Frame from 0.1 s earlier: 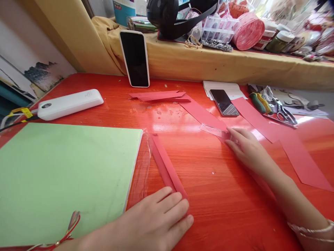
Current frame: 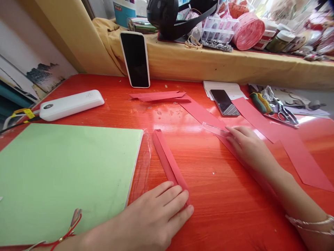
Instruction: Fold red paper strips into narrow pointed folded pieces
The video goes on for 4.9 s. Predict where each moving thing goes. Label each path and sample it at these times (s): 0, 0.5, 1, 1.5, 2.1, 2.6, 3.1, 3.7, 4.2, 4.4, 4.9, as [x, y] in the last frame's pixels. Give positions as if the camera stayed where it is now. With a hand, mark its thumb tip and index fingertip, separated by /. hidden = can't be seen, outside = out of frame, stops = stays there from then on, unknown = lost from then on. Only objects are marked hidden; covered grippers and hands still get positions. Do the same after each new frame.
folded red paper strip: [171, 169] [172, 166] [171, 164] [171, 165] [172, 165] [172, 165] [176, 163] [188, 169] [197, 171] stops
clear plastic ruler: [228, 135] [238, 157] [229, 177] [227, 181] [228, 183] [224, 175] [238, 179] [253, 165] stops
left hand: [181, 224]/[195, 211] [173, 211]/[194, 201] [177, 212]/[195, 200] [181, 214]/[190, 198] [180, 218]/[190, 190] [178, 220]/[190, 189] [176, 219]/[194, 199] [181, 223]/[182, 207] [179, 206]/[180, 211] [178, 208]/[178, 212] [178, 208]/[178, 209]
right hand: [227, 136]/[222, 130] [225, 160]/[228, 163] [213, 179]/[206, 183] [212, 195]/[196, 184] [215, 198]/[201, 204] [216, 184]/[197, 180] [229, 189]/[203, 184] [212, 189]/[186, 186] [200, 202]/[180, 198] [198, 205]/[178, 200] [196, 209]/[179, 201]

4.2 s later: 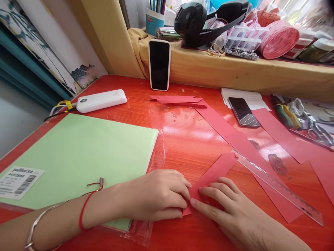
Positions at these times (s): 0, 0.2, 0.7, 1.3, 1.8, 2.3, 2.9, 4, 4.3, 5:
folded red paper strip: [210, 178] [212, 180] [212, 180] [212, 181] [213, 181] [217, 174] [218, 183] [216, 190] [220, 188] [203, 200]
left hand: [188, 210]/[189, 215] [188, 212]/[187, 216] [188, 212]/[187, 213] [181, 207]/[177, 215] [178, 189]/[176, 203] [177, 181]/[180, 191] [179, 179]/[177, 189] [176, 184]/[181, 187] [179, 176]/[179, 177] [176, 179]/[185, 179]
right hand: [210, 211]/[189, 202] [207, 214]/[187, 204] [205, 218]/[188, 205] [206, 217]/[187, 206] [210, 212]/[186, 199] [212, 199]/[194, 193] [199, 181]/[188, 180] [191, 173]/[186, 178] [203, 170]/[191, 172] [193, 163]/[182, 160]

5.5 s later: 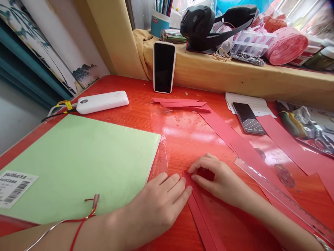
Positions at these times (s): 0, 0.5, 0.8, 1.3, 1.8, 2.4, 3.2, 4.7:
folded red paper strip: [202, 213] [206, 219] [220, 222] [220, 219] [217, 218] [215, 223] [220, 231] [220, 218]
clear plastic ruler: [280, 195] [280, 195] [280, 195] [280, 195] [280, 195] [280, 195] [280, 195] [272, 183]
left hand: [180, 194]/[190, 189] [180, 187]/[183, 194] [193, 206]/[191, 195] [188, 208]/[194, 191] [188, 210]/[194, 192] [192, 216]/[193, 193] [191, 214]/[192, 193] [188, 223]/[199, 197]
right hand: [196, 174]/[190, 176] [202, 196]/[189, 182] [197, 181]/[191, 182] [194, 174]/[182, 172] [192, 171]/[184, 171] [195, 183]/[184, 186] [201, 187]/[189, 192] [244, 168]/[253, 170]

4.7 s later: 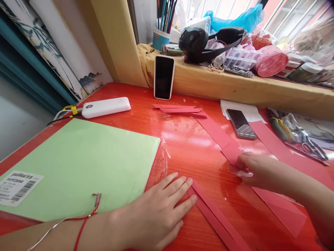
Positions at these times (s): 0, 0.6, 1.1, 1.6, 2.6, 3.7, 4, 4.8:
clear plastic ruler: [264, 184] [261, 178] [258, 173] [224, 176] [223, 177] [225, 170] [223, 168] [223, 168]

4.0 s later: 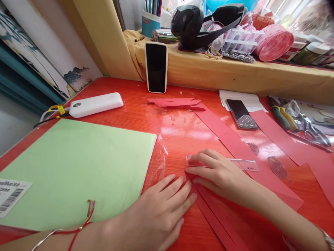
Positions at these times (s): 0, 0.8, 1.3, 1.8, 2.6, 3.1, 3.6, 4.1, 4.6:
right hand: [193, 175]/[187, 172] [194, 169]/[189, 175] [196, 170]/[188, 176] [194, 170]/[189, 174] [194, 170]/[189, 175] [198, 174]/[189, 173] [201, 171]/[191, 173] [199, 174]/[191, 173] [199, 168]/[194, 169]

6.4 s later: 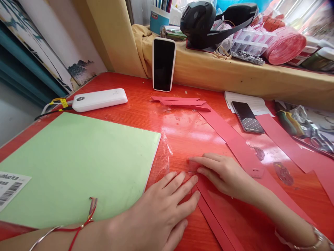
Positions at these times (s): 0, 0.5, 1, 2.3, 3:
clear plastic ruler: [226, 169] [224, 167] [224, 167] [229, 175] [232, 180]
right hand: [201, 167]/[190, 164] [201, 169]/[190, 168] [201, 168]/[192, 170] [200, 165]/[189, 162] [198, 168]/[189, 166]

